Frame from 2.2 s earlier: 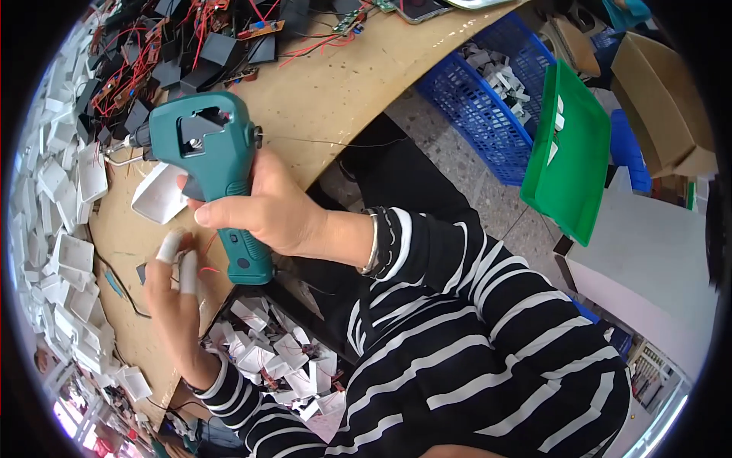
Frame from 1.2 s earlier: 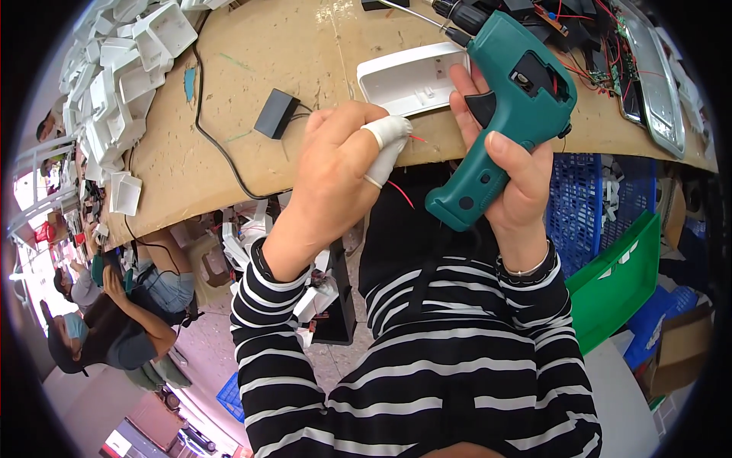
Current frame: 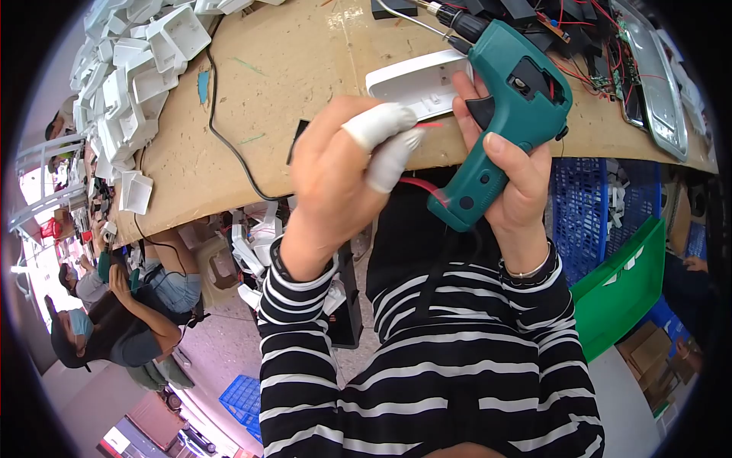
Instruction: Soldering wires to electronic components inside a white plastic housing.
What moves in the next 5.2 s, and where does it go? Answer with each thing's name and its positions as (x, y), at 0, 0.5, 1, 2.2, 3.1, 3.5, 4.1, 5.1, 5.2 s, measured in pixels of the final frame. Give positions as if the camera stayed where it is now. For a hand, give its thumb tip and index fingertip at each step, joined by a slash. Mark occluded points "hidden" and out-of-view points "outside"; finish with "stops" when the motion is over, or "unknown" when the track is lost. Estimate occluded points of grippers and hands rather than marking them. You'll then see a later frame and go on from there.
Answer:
teal soldering gun: (515, 101) (542, 134) (554, 138) (603, 249) (581, 248) (580, 254) (562, 246) (553, 217) (553, 216)
white plastic housing: (417, 84) (424, 80) (424, 80) (424, 80) (424, 80) (424, 80) (438, 72) (437, 66) (438, 65)
black module with wired circuit board: (299, 142) (312, 143) (319, 144) (301, 146) (296, 151) (305, 158) stops
left hand: (409, 134)/(397, 112) (414, 115)/(402, 97) (428, 133)/(417, 116) (426, 117)/(423, 108) (403, 128)/(402, 115) (419, 116)/(415, 106) (424, 99)/(417, 99) (430, 89)/(418, 81) (430, 88)/(419, 80)
right hand: (496, 134)/(504, 67) (496, 166)/(526, 98) (490, 161)/(528, 112) (542, 272)/(565, 218) (535, 276)/(562, 223) (533, 283)/(559, 231) (517, 276)/(537, 227) (510, 254)/(526, 202) (509, 252)/(526, 201)

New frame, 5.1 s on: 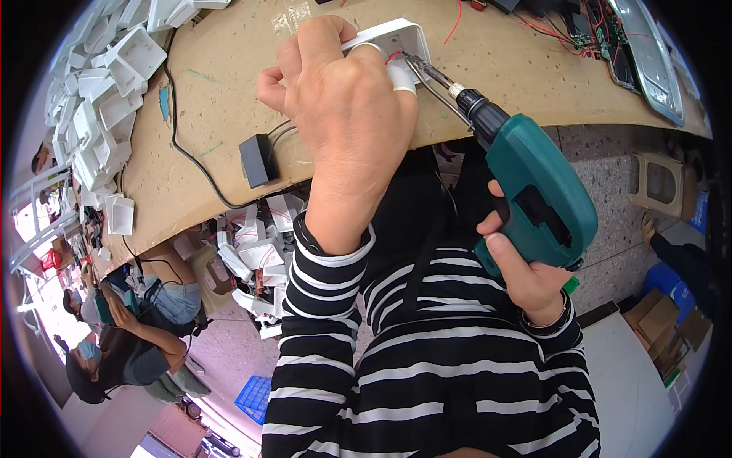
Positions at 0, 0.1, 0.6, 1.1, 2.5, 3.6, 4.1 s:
right hand: (494, 240)/(507, 182) (493, 239)/(507, 181) (491, 237)/(501, 187) (492, 231)/(497, 202) (493, 241)/(508, 184) (488, 241)/(506, 186) unknown

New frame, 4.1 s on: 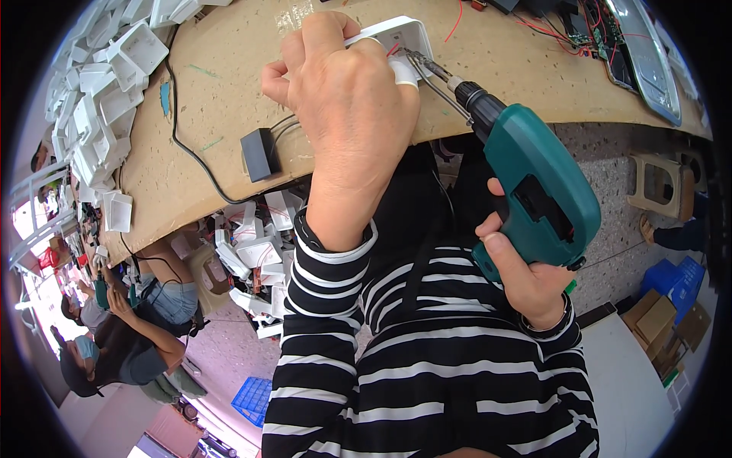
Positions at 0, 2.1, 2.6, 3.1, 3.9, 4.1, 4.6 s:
teal soldering gun: hidden (584, 208) (584, 211) (570, 214) (582, 211) (588, 141) (514, 67)
left hand: (380, 69)/(370, 61) (374, 82)/(366, 82) (378, 79)/(370, 79) (378, 74)/(373, 76) (389, 70)/(377, 70) (393, 84)/(381, 74) (396, 92)/(390, 82)

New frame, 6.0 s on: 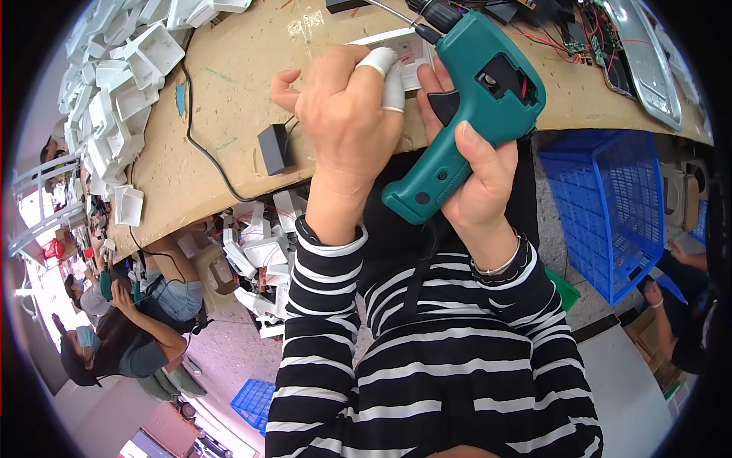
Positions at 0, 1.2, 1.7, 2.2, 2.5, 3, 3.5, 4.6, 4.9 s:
teal soldering gun: (486, 94) (571, 222) (542, 192) (536, 180) (537, 180) (532, 180) (537, 185) (530, 180) (536, 188)
left hand: (392, 69)/(390, 63) (378, 78)/(374, 75) (384, 69)/(375, 68) (385, 71)/(377, 69) unknown
right hand: (460, 122)/(470, 58) (522, 262)/(534, 189) (503, 232)/(517, 175) (494, 218)/(506, 188) (495, 214)/(507, 193) (491, 217)/(502, 199) (491, 218)/(501, 191) (489, 215)/(503, 183) (493, 222)/(507, 181)

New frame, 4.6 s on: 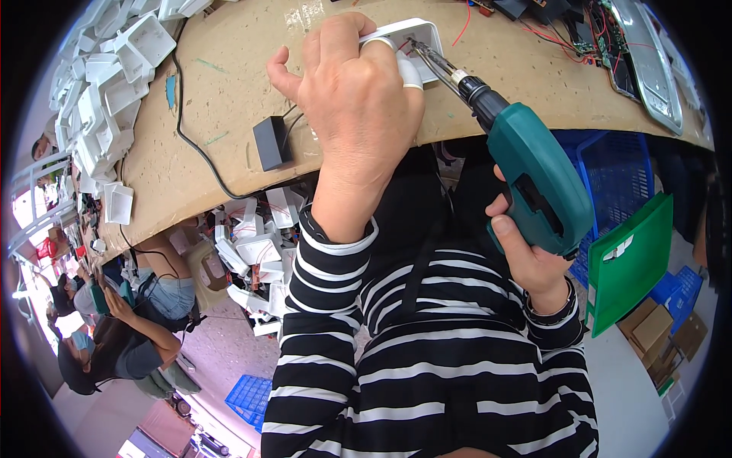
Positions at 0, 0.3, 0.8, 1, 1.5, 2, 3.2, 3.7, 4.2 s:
teal soldering gun: (539, 181) (543, 189) (569, 212) (572, 212) (557, 206) (549, 185) hidden (557, 200) (549, 182)
right hand: (495, 215)/(511, 183) (498, 222)/(515, 181) (517, 247)/(546, 182) (524, 244)/(555, 179) (510, 241)/(534, 182) (503, 223)/(518, 176) unknown

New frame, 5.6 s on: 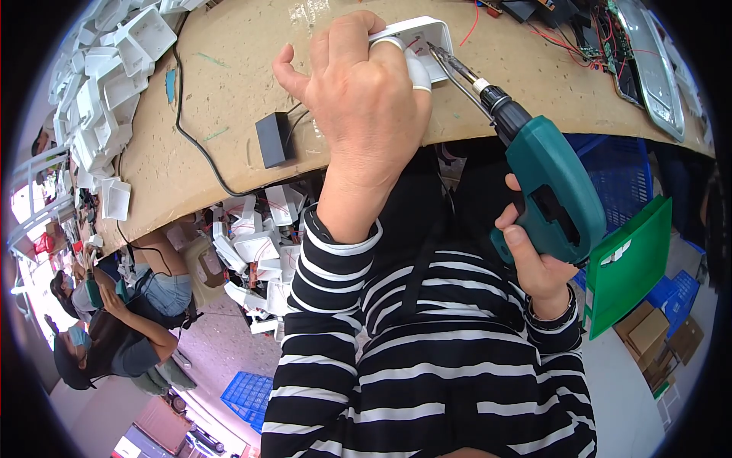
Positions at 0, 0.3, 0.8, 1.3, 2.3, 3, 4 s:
teal soldering gun: (554, 192) (555, 194) (554, 188) (552, 181) hidden (548, 181) (586, 205)

